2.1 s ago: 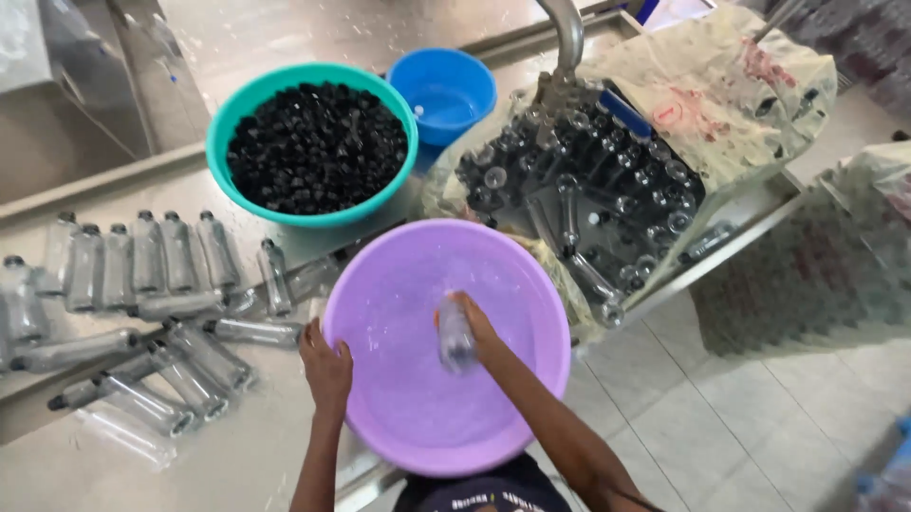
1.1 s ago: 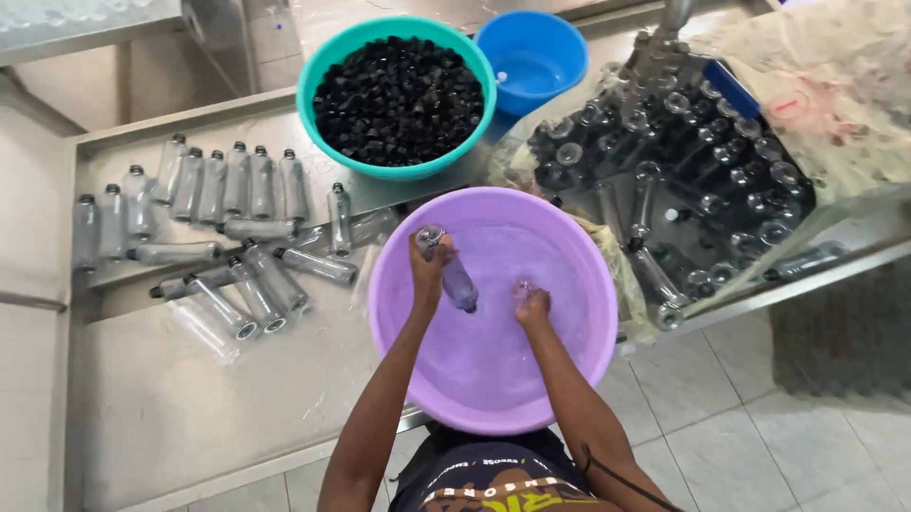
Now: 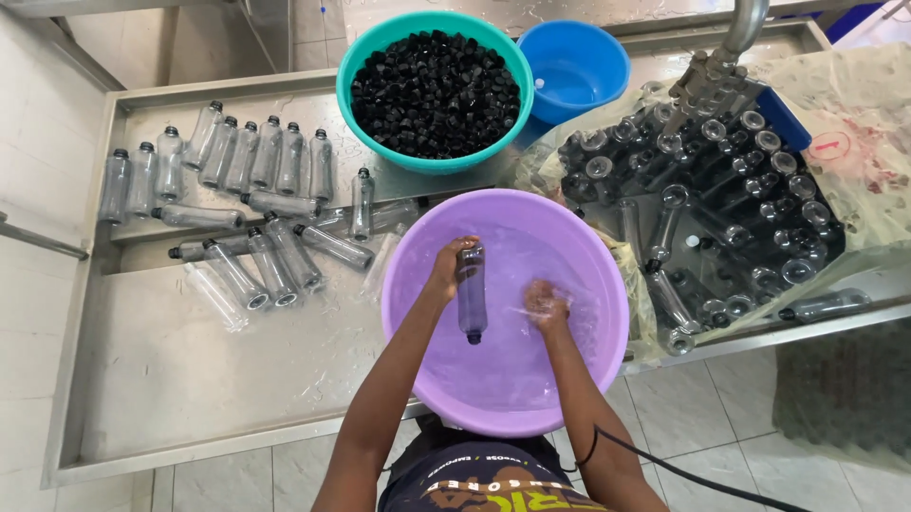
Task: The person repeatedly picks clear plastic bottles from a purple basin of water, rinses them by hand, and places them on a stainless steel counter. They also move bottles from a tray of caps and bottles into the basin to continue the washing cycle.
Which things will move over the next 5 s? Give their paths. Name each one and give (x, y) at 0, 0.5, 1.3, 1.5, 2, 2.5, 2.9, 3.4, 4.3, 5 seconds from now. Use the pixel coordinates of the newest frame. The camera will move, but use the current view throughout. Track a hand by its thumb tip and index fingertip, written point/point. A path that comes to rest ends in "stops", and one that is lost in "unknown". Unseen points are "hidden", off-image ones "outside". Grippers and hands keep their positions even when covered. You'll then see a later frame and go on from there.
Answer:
clear plastic bottle with black cap: (471, 292) (485, 280) (480, 257) (481, 263) (483, 270) (493, 269) (495, 271) (494, 272) (472, 273) (472, 304)
left hand: (471, 240)/(478, 238) (461, 225)/(473, 229) (442, 205)/(457, 209) (446, 213)/(459, 222) (460, 249)/(455, 227) (463, 246)/(468, 238) (468, 257)/(469, 238) (467, 250)/(464, 237) (440, 250)/(431, 244) (457, 252)/(464, 273)
right hand: (546, 283)/(538, 278) (473, 223)/(463, 225) (506, 279)/(497, 292) (500, 287)/(506, 280) (501, 296)/(512, 269) (511, 293)/(521, 267) (517, 292)/(524, 269) (514, 292)/(522, 268) (528, 242)/(515, 241) (519, 265)/(509, 259)

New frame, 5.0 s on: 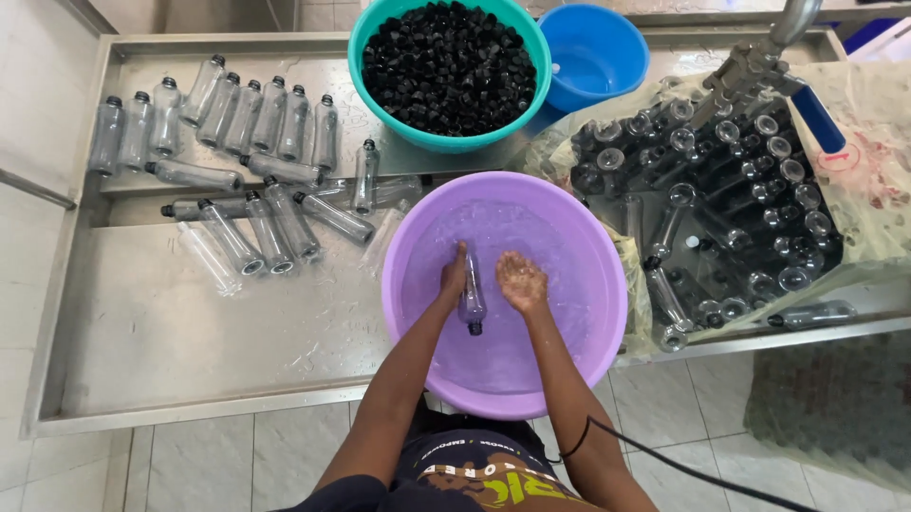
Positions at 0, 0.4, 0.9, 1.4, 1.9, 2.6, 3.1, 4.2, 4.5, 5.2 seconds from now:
clear plastic bottle with black cap: (471, 292) (480, 244) (351, 162) (351, 174) stops
bunch of clear capped bottles: hidden hidden hidden hidden (712, 302) (682, 314) (731, 278) (460, 254) stops
bunch of clear capped bottles: hidden hidden hidden hidden hidden hidden hidden (704, 295) (689, 281) (807, 250)
left hand: (466, 238)/(470, 260) (498, 227)/(480, 213) (367, 178)/(358, 135) (386, 219)/(386, 192) (682, 297)/(671, 284) (720, 295)/(681, 288) (829, 260)/(768, 269) (692, 300)/(660, 276) (705, 298)/(644, 268) (799, 257)/(731, 245)
right hand: (525, 257)/(516, 249) (525, 235)/(505, 242) (559, 332)/(556, 332) (548, 266)/(523, 251) (733, 273)/(732, 266) (757, 274)/(753, 289) (811, 270)/(767, 276) (679, 303)/(683, 288) (681, 318)/(674, 299) (802, 265)/(787, 252)

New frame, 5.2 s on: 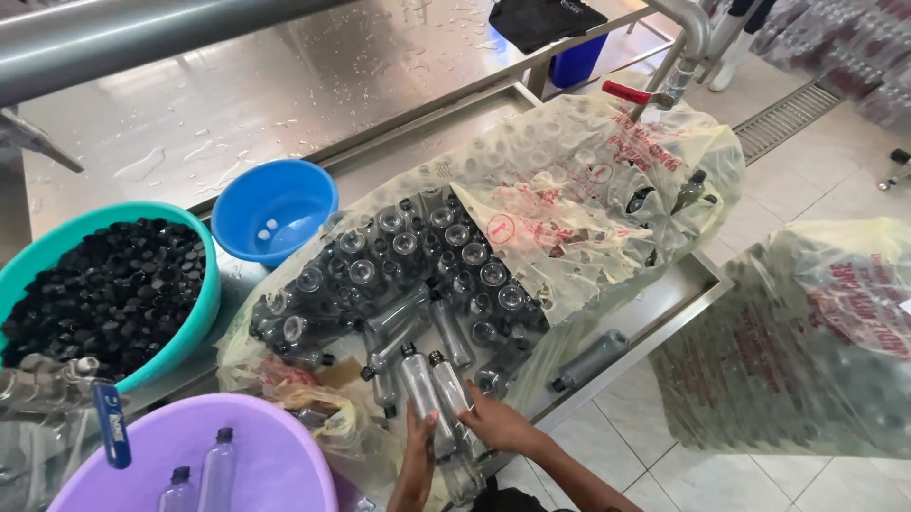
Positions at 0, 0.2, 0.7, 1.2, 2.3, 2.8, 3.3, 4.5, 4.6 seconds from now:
bunch of clear capped bottles: (434, 401) (385, 423) outside outside stops
bunch of clear capped bottles: hidden hidden (395, 351) (395, 351) (427, 328) (428, 338) (262, 494) outside outside
bunch of clear capped bottles: hidden hidden hidden hidden hidden hidden (393, 375) (403, 351) (401, 350)
left hand: (430, 412)/(404, 398) (382, 448)/(352, 415) outside outside (407, 315)/(411, 305) (426, 323)/(404, 334) outside (404, 362)/(357, 351) (401, 368)/(357, 353)
right hand: (447, 411)/(460, 379) (402, 436)/(412, 395) outside/(264, 476) outside/(300, 501) (418, 328)/(425, 325) (418, 320)/(434, 318) (295, 481)/(278, 477) (435, 352)/(440, 318) (421, 354)/(436, 327)

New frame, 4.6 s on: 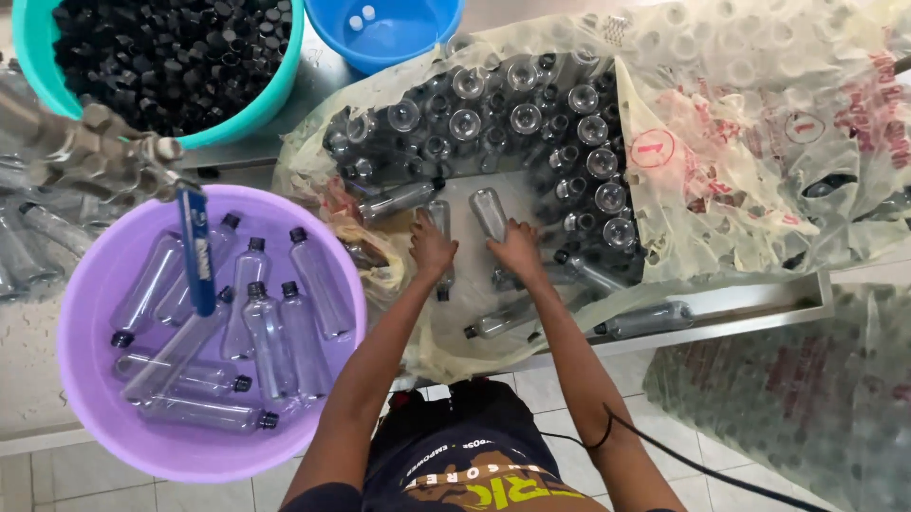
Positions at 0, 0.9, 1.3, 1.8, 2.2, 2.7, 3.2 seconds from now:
bunch of clear capped bottles: (268, 341) (268, 341) (268, 341) (268, 341) (268, 341) (287, 327) (258, 325)
bunch of clear capped bottles: (467, 228) (404, 218) (299, 314) (217, 322) (231, 318) (286, 326) (282, 322)
left hand: (456, 242)/(418, 207) (424, 242)/(383, 225) (330, 344)/(291, 305) (197, 387)/(138, 344) (219, 385)/(248, 371) (276, 356)/(237, 318) (246, 362)/(229, 324)
right hand: (484, 239)/(509, 217) (424, 259)/(417, 212) (342, 342)/(304, 278) (311, 336)/(253, 322) (299, 366)/(288, 353) (267, 343)/(313, 300) (251, 320)/(291, 279)

